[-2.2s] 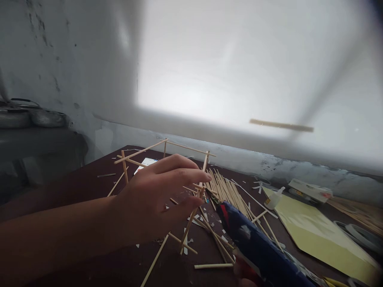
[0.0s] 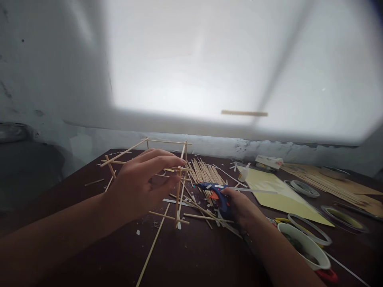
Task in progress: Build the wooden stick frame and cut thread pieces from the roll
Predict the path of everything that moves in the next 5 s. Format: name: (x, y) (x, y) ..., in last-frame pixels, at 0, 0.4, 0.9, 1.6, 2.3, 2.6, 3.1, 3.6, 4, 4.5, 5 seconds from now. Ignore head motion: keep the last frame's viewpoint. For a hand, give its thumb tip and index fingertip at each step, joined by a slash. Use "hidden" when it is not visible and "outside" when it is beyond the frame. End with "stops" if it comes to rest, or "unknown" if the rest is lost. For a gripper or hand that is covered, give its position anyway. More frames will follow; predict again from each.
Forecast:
left hand: (176, 176)/(185, 165) (177, 177)/(190, 167) (179, 179)/(191, 169) (180, 182)/(192, 171) (179, 180)/(192, 169) (178, 180)/(192, 170) (177, 179)/(192, 169) (180, 178)/(194, 174) stops
right hand: (218, 187)/(216, 190) (221, 188)/(220, 190) (242, 182)/(241, 182) (224, 169)/(225, 165) (180, 192)/(182, 191) (180, 193)/(182, 189) (180, 193)/(181, 190) (181, 193)/(183, 190) (183, 194)/(195, 174) (185, 195)/(196, 174) (186, 195)/(196, 174)

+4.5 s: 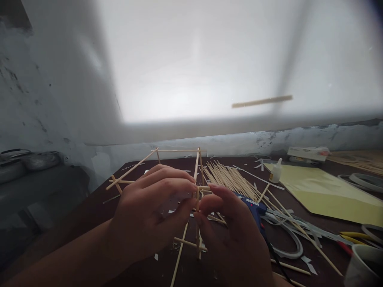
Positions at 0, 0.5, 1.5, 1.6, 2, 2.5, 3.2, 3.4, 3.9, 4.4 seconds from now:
left hand: (193, 195)/(207, 192) (193, 195)/(207, 193) (189, 177)/(194, 180) (181, 164)/(187, 164) (188, 183)/(191, 183) (197, 196)/(200, 181) (197, 196)/(200, 189) (191, 189)/(196, 192) (192, 190)/(194, 190) (194, 187)/(194, 190)

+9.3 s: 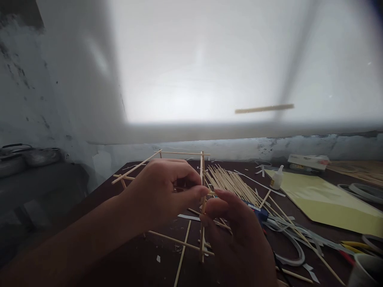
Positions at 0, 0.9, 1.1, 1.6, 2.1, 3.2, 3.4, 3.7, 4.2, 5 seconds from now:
wooden stick frame: (165, 198) (164, 198) (162, 198) (163, 192) (170, 190) (165, 191) stops
right hand: (208, 216)/(217, 192) (211, 221)/(222, 192) (212, 225)/(220, 193) (213, 222)/(219, 192) (213, 221)/(221, 190) (211, 225)/(222, 191) (211, 224)/(221, 191) (213, 226)/(221, 192) stops

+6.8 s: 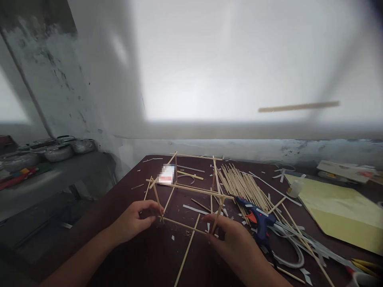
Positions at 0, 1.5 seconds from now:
wooden stick frame: (187, 196) (194, 190)
left hand: (157, 216)/(163, 216) (172, 216)/(176, 214)
right hand: (211, 231)/(202, 221) (251, 220)/(270, 240)

